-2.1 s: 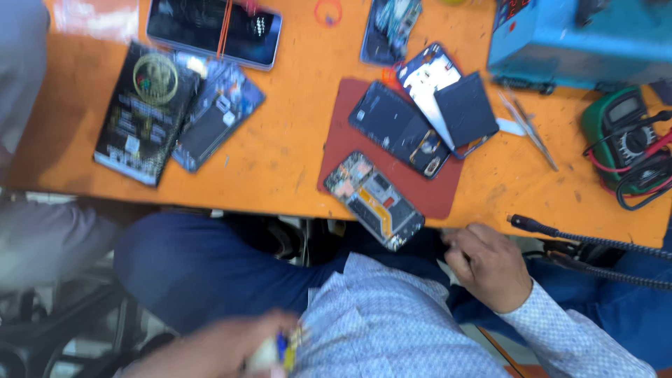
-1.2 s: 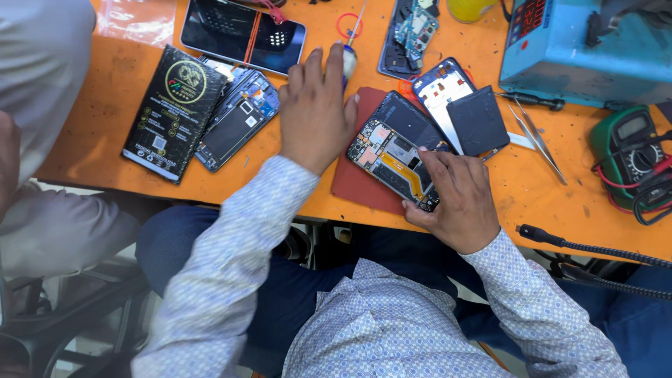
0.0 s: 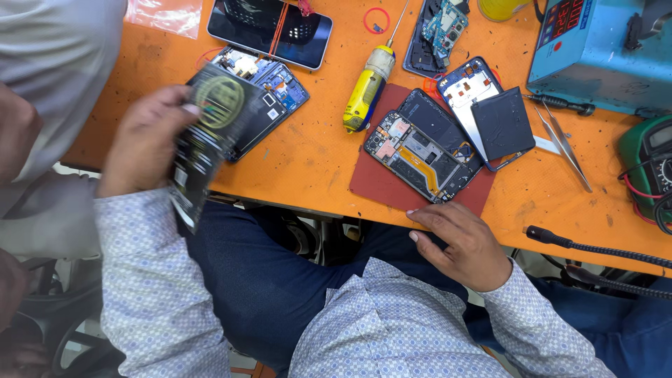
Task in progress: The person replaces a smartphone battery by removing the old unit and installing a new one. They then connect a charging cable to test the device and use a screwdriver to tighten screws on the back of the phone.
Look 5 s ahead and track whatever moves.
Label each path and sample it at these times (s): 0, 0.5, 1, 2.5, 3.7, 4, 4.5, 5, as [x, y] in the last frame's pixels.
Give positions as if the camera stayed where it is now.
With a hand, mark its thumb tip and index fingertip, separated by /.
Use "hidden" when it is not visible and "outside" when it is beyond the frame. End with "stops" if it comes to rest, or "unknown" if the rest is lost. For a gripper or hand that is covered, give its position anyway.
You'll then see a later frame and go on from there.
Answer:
black OG screen package: [206, 142] [194, 45] [184, 54] stops
replacement screen with teal back and black printed front: hidden hidden hidden [344, 148] [321, 158] [323, 161] [325, 164] [328, 167]
black phone battery: [503, 124] [503, 124] [503, 124] [508, 168] [420, 165] [419, 166] [414, 164] [412, 163]
left hand: [198, 112]/[214, 102] [171, 82]/[135, 54] outside/[2, 225] [346, 168]/[360, 166] [320, 174]/[333, 161] [321, 176]/[334, 164] [322, 178]/[337, 165] [325, 183]/[338, 168]
right hand: [413, 238]/[413, 214] [409, 241]/[408, 221] [417, 240]/[415, 220] [536, 164]/[495, 143] [421, 188]/[418, 135] [420, 190]/[418, 137] [412, 186]/[423, 132] [403, 186]/[423, 134]

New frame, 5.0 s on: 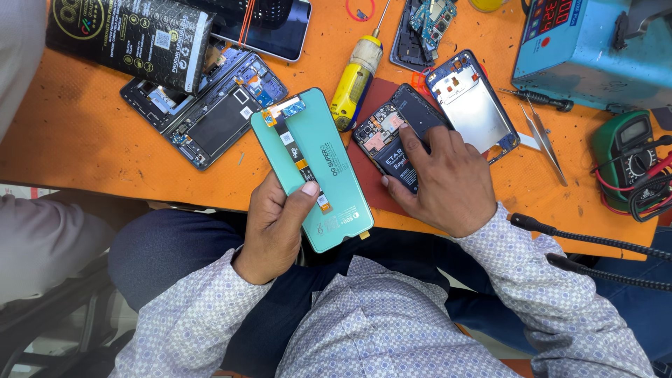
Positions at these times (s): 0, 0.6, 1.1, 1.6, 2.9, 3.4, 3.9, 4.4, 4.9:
open smartphone chassis: [399, 155] [398, 160] [412, 150] [412, 150] [401, 146] [410, 139] [407, 138] [413, 163] [406, 161]
replacement screen with teal back and black printed front: [312, 170] [314, 163] [367, 210] [388, 191] [482, 177] [487, 176] [489, 167] [508, 186] [509, 177]
left hand: [310, 188]/[323, 170] [313, 181]/[325, 164] [365, 218]/[380, 187] [345, 181]/[379, 158] [374, 155]/[375, 164] [375, 153]/[377, 157] [369, 152]/[372, 157] [380, 179]/[373, 125] [382, 185]/[369, 111]
right hand: [388, 184]/[407, 130] [393, 190]/[409, 122] [429, 241]/[387, 206] [421, 251]/[416, 187] [401, 170]/[399, 157] [386, 175]/[382, 159] [389, 172]/[383, 158] [411, 155]/[413, 146] [412, 160]/[394, 141]

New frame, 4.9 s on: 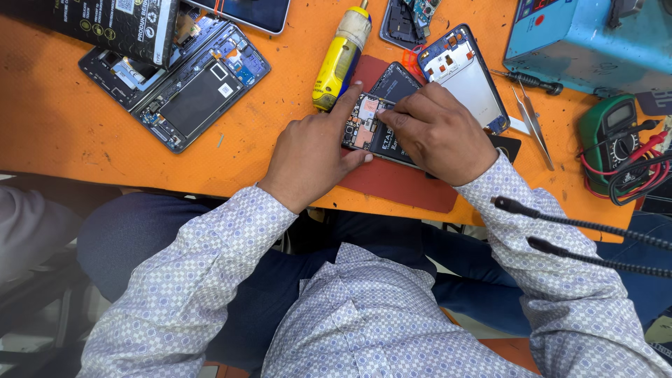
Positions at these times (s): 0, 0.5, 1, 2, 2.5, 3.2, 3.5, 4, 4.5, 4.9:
open smartphone chassis: [393, 134] [390, 135] [389, 134] [385, 136] [394, 137] [396, 142] [387, 147] [418, 170] [451, 178] [451, 178]
replacement screen with teal back and black printed front: [496, 150] [496, 149] [496, 148] [494, 151] [472, 162] [474, 163] [437, 150] [408, 147] [415, 146] [418, 152]
left hand: [368, 160]/[355, 81] [368, 160]/[355, 83] [367, 160]/[357, 85] [365, 161]/[355, 87] [356, 163]/[354, 89] [355, 169]/[349, 102] [351, 176]/[343, 104] [372, 187]/[388, 110] [410, 186]/[413, 106] [411, 183]/[410, 114]
right hand: [399, 134]/[381, 114] [398, 138]/[381, 115] [396, 135]/[382, 115] [388, 149]/[377, 118] [460, 192]/[461, 131] [459, 194]/[459, 139] [426, 182]/[422, 124] [417, 185]/[428, 139] [517, 217]/[520, 213] outside

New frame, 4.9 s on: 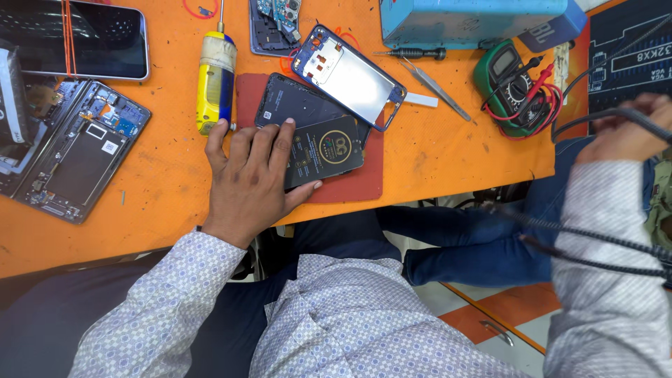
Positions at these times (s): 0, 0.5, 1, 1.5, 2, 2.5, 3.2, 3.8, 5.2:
replacement screen with teal back and black printed front: [309, 153] [305, 154] [306, 150] [310, 150] [305, 149] [305, 148] [302, 150] [291, 133] [286, 126]
white charging cable: hidden hidden hidden [633, 30] [594, 69] [599, 149] [518, 153] [455, 118] [459, 117]
left hand: [315, 184]/[285, 121] [313, 186]/[284, 123] [314, 184]/[284, 121] [317, 178]/[289, 118] [313, 181]/[284, 119] [314, 182]/[281, 121] [315, 183]/[273, 122] [303, 173]/[255, 114] [302, 167]/[253, 112]
right hand: [665, 103]/[643, 107] [667, 12]/[653, 19] outside outside/[668, 4] [647, 40]/[635, 40] [666, 117]/[651, 121] [445, 228]/[465, 206] [375, 168]/[370, 154] [366, 145]/[355, 134]

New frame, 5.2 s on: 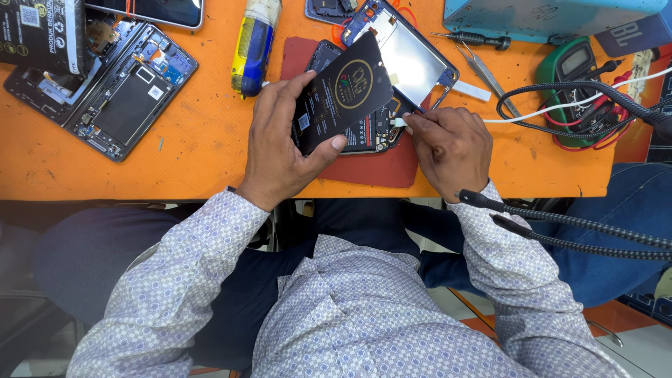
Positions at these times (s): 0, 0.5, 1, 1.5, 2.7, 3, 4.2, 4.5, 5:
open smartphone chassis: [358, 134] [358, 134] [358, 134] [358, 134] [339, 140] [335, 134] [343, 132] stops
replacement screen with teal back and black printed front: [338, 97] [338, 99] [339, 100] [340, 102] [350, 141] stops
left hand: [346, 142]/[308, 76] [349, 142]/[309, 78] [346, 144]/[310, 79] [347, 144]/[313, 81] [343, 182]/[338, 92] [296, 174]/[294, 85] [309, 176]/[304, 107] stops
right hand: [416, 131]/[407, 118] [415, 139]/[406, 126] [414, 136]/[403, 123] [417, 140]/[400, 125] [376, 175]/[384, 105] [376, 172]/[391, 111] stops

